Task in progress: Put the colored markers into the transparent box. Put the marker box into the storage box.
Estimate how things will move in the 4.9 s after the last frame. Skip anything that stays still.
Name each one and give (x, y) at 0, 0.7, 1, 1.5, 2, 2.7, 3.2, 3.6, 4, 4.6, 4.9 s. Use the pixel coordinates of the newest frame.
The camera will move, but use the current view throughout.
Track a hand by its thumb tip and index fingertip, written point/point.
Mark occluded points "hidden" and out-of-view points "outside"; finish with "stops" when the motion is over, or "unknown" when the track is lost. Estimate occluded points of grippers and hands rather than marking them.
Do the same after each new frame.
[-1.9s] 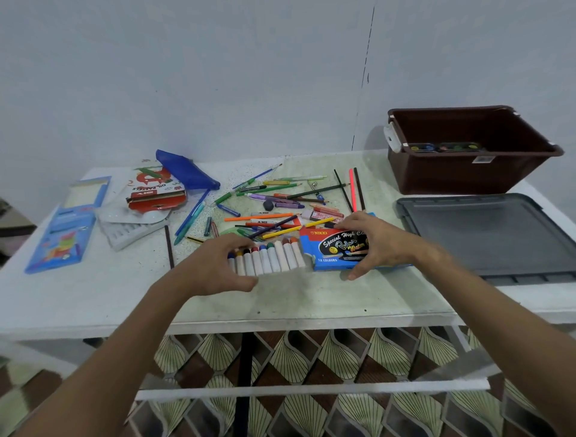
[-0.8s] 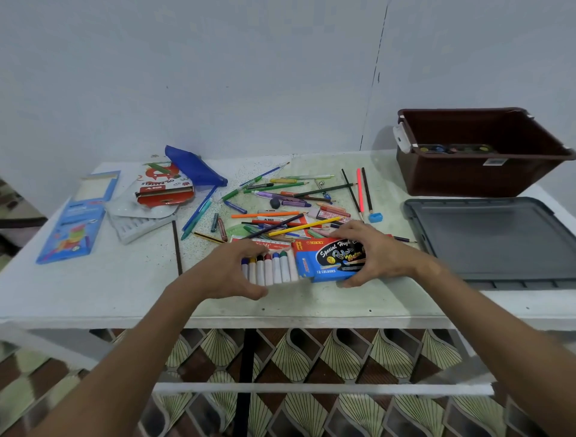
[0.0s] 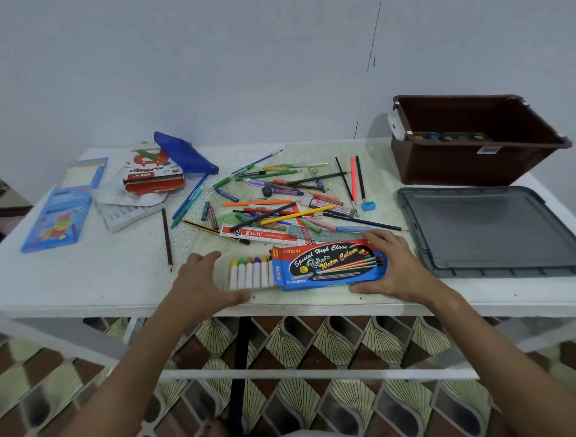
blue and red water colour box: (329, 263) (326, 264) (323, 252) (310, 204) (293, 181) (424, 103) (491, 103) (463, 144) (452, 157) (451, 161) (459, 152)
left hand: (252, 292)/(220, 249) (292, 289)/(291, 264) (283, 246)/(280, 243) (248, 188)/(255, 192) (237, 171)/(245, 173) (376, 128)/(367, 76) (451, 120)/(447, 90) (430, 150)/(421, 133) (418, 157)/(413, 144) (420, 155)/(426, 154) (436, 148)/(438, 137)
right hand: (352, 289)/(358, 230) (339, 288)/(348, 235) (338, 281)/(348, 228) (326, 239)/(344, 188) (308, 214)/(326, 163) (442, 132)/(458, 79) (527, 123)/(515, 92) (496, 157)/(481, 137) (494, 161)/(473, 150) (489, 160)/(465, 153) (475, 149)/(460, 136)

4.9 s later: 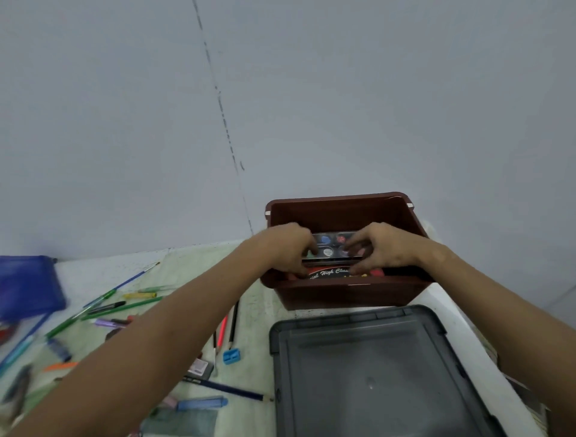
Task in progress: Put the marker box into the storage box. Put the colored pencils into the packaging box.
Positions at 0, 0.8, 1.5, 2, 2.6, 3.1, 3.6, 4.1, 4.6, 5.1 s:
light blue neon pencil box: outside outside outside outside outside outside outside outside outside (140, 373)
left hand: (309, 271)/(316, 251) outside outside outside outside outside outside outside outside (34, 384)/outside
right hand: (350, 273)/(339, 250) outside outside outside outside outside outside outside outside outside/(141, 355)

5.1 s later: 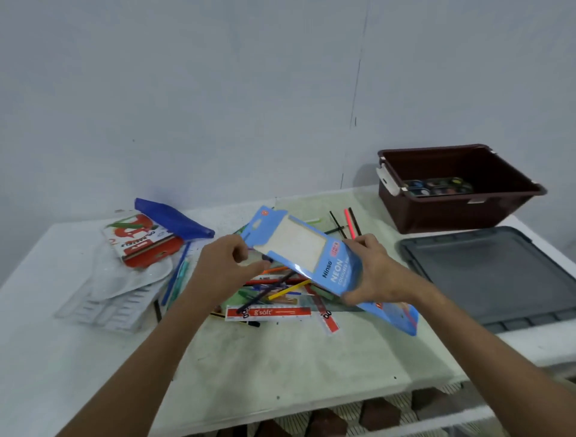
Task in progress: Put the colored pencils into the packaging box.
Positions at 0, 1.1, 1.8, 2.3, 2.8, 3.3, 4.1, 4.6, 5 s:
light blue neon pencil box: (328, 266) (344, 340) (339, 340) stops
yellow and dark purple pencils: (279, 291) (279, 291) (303, 275) (295, 265) (295, 260) (276, 239) (250, 330) (264, 336) (279, 347)
neon pink and black pencils: (352, 223) (352, 223) (352, 223) (354, 232) (361, 244) (351, 214) (344, 323) stops
left hand: (270, 264)/(244, 260) (274, 300)/(260, 283) (296, 284)/(289, 272) (287, 278)/(289, 274) (281, 267)/(281, 274) (279, 237)/(280, 231) (249, 316)/(244, 321) (259, 325)/(265, 339) (278, 343)/(283, 316)
right hand: (340, 298)/(337, 248) (365, 370)/(341, 302) (352, 266)/(348, 257) (375, 235)/(351, 231) (365, 237)/(360, 241) (356, 217)/(347, 212) (334, 315)/(332, 319) (328, 318)/(326, 320) (323, 320)/(323, 322)

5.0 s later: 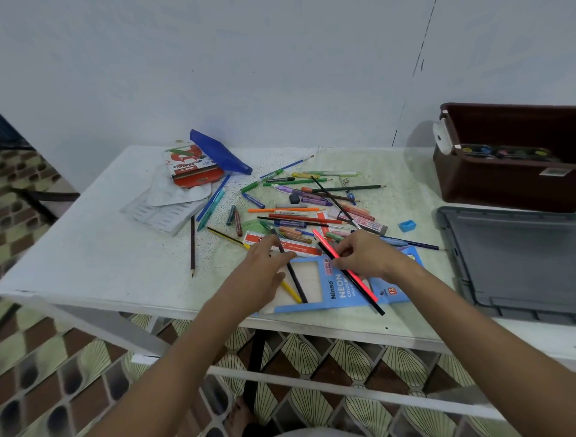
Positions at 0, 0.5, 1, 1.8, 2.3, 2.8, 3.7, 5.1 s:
yellow and dark purple pencils: (284, 275) (285, 273) (293, 270) (284, 274) (288, 282) (289, 271) (304, 266) (297, 268)
neon pink and black pencils: (348, 271) (350, 270) (352, 270) (352, 272) (351, 272) (352, 270) (353, 272) (295, 284)
left hand: (283, 270)/(293, 249) (282, 273)/(288, 257) (295, 269)/(299, 260) (267, 272)/(268, 264) (270, 288)/(272, 278) (267, 286)/(265, 277) (303, 262)/(295, 240) (259, 292)/(265, 274)
right hand: (329, 261)/(329, 263) (333, 262)/(331, 259) (334, 263)/(331, 260) (334, 263)/(331, 261) (334, 264)/(331, 261) (335, 261)/(332, 259) (332, 267)/(329, 266) (328, 311)/(322, 248)

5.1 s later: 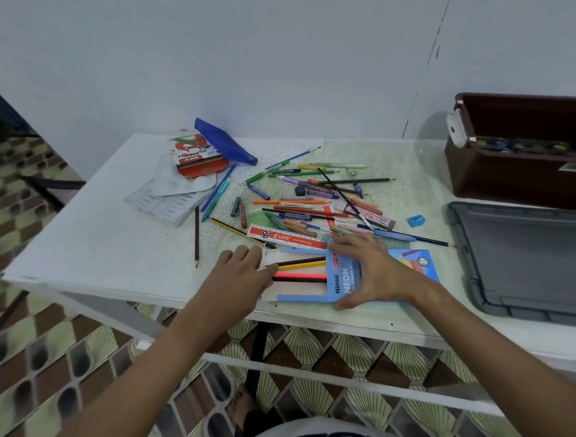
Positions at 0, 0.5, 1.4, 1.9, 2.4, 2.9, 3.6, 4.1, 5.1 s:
neon pink and black pencils: (300, 278) (304, 276) (305, 263) stops
orange and red pencils: (291, 205) (291, 205) (291, 205) (291, 205) (304, 201) (306, 202) (302, 202) (293, 205) (264, 169)
dark green and brown pencils: (354, 182) (354, 182) (354, 182) (354, 182) (345, 180) (348, 186) (345, 188) (342, 187) (381, 171)
left hand: (263, 285)/(269, 267) (283, 282)/(283, 277) (290, 266)/(284, 270) (276, 215)/(280, 202) (279, 211)/(288, 205) (283, 214)/(287, 203) (276, 207)/(285, 195) (272, 200)/(278, 200) (238, 178)/(240, 193)
right hand: (332, 306)/(327, 242) (334, 304)/(331, 241) (332, 304)/(327, 245) (349, 230)/(346, 218) (355, 191)/(355, 178) (351, 192)/(352, 187) (349, 196)/(352, 200) (345, 195)/(349, 198) (390, 180)/(383, 178)

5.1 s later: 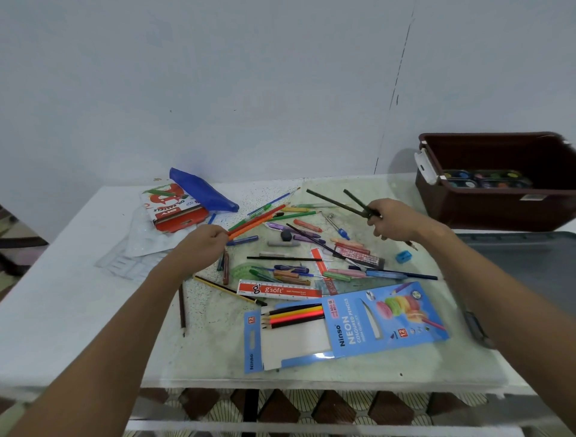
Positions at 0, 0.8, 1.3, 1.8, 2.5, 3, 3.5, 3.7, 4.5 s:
orange and red pencils: (252, 224) (290, 281) (277, 323) (285, 332) (283, 333) (278, 326) (293, 341) (291, 343) (306, 337)
dark green and brown pencils: (364, 212) (345, 281) (340, 292) stops
left hand: (223, 233)/(226, 247) (289, 280)/(291, 294) (288, 320)/(285, 338) (267, 299)/(285, 283) (256, 301)/(274, 301) (248, 305)/(259, 305) (270, 336)/(277, 318) (275, 334)/(274, 334) (294, 339)/(296, 335)
right hand: (374, 220)/(367, 218) (342, 284)/(349, 288) (333, 304)/(329, 277) (333, 301)/(328, 286) (334, 300)/(329, 287) (331, 302)/(328, 271) (342, 314)/(341, 279) stops

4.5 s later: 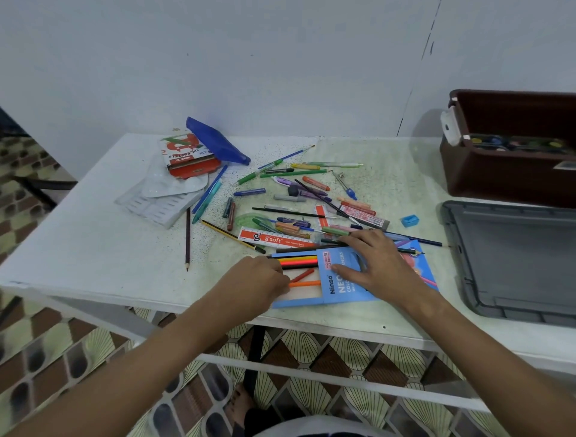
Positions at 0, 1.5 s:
left hand: (286, 284)/(289, 282) (307, 285)/(303, 278)

